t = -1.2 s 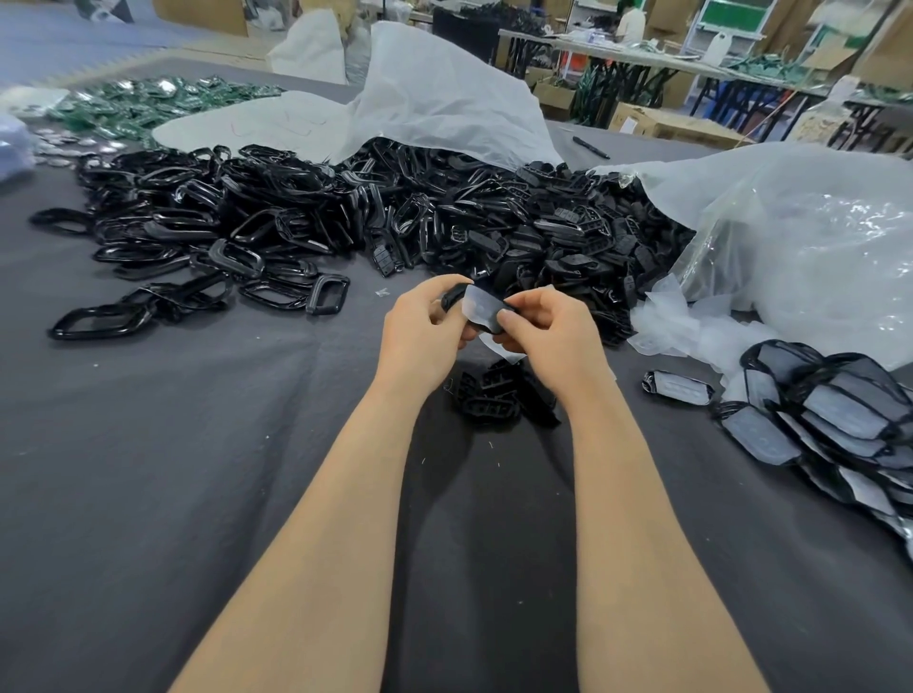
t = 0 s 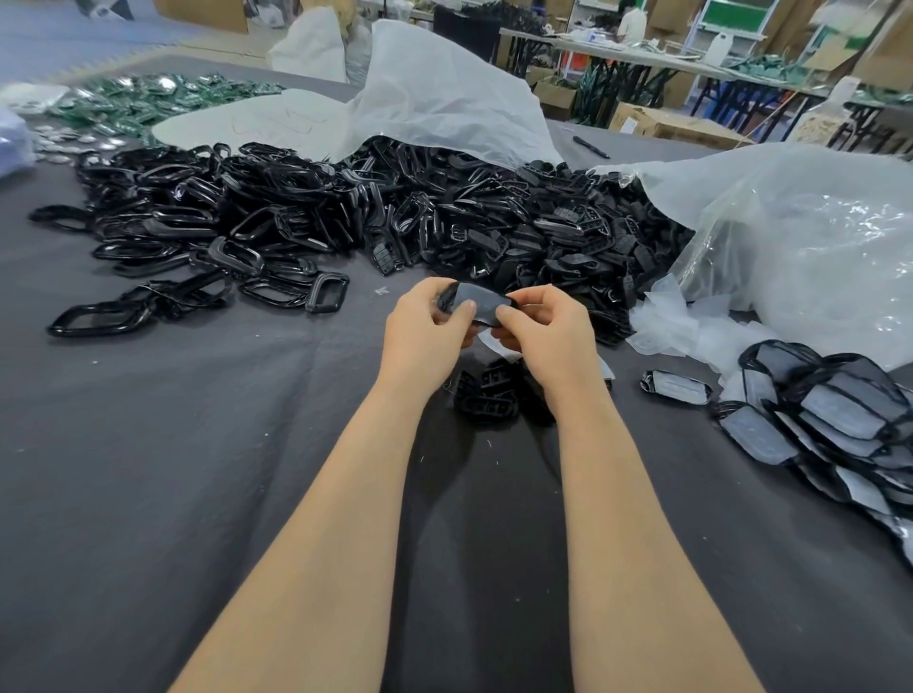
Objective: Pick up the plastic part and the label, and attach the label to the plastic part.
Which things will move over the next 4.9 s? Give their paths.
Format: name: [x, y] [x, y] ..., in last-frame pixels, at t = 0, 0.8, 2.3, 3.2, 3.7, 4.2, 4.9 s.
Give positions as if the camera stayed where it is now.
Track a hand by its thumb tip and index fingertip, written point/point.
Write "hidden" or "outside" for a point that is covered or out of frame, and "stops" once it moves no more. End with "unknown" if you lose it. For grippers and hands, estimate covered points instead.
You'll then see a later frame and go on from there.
black plastic part with gray label: [475, 303] [473, 300] [458, 293] [483, 304] [474, 306] stops
left hand: [467, 296]/[464, 284] [462, 300]/[466, 295] [452, 289]/[454, 278] [476, 305]/[485, 292] [471, 298]/[475, 294] [474, 300]/[482, 290] [471, 302]/[485, 296]
right hand: [502, 310]/[505, 303] [511, 291]/[511, 281] [483, 289]/[477, 282] [500, 303]/[499, 299] [496, 301]/[492, 300] [486, 298]/[481, 295] [483, 301]/[485, 300]

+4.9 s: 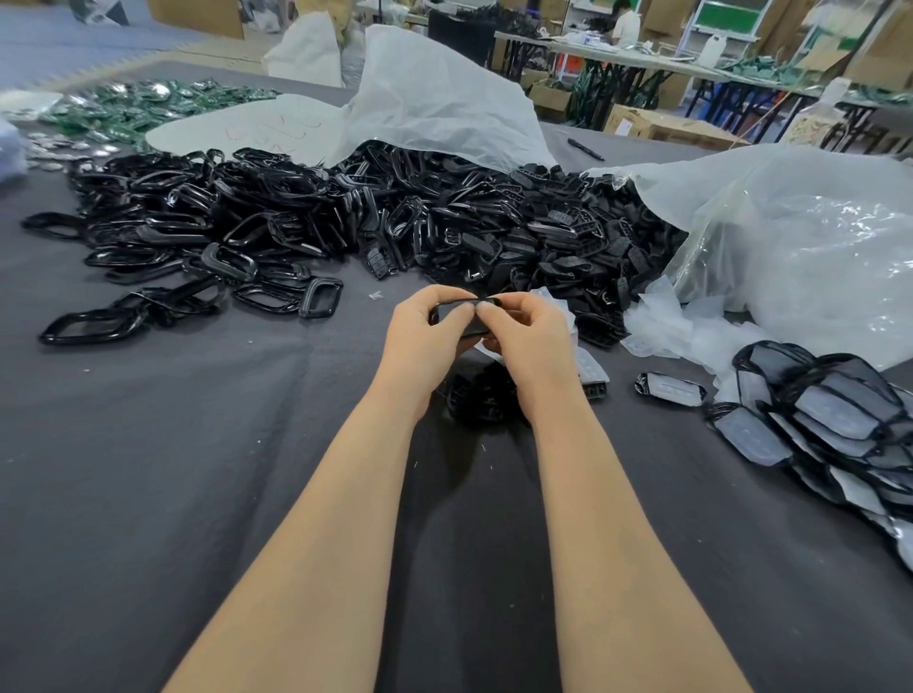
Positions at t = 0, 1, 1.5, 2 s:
black plastic part with gray label: [466, 314] [475, 307] [474, 307] [575, 289]
left hand: [465, 306]/[479, 300] [463, 312]/[461, 301] [457, 311]/[459, 299] [557, 289]/[565, 278]
right hand: [478, 305]/[479, 304] [489, 319]/[491, 306] [481, 320]/[482, 307] [604, 291]/[591, 290]

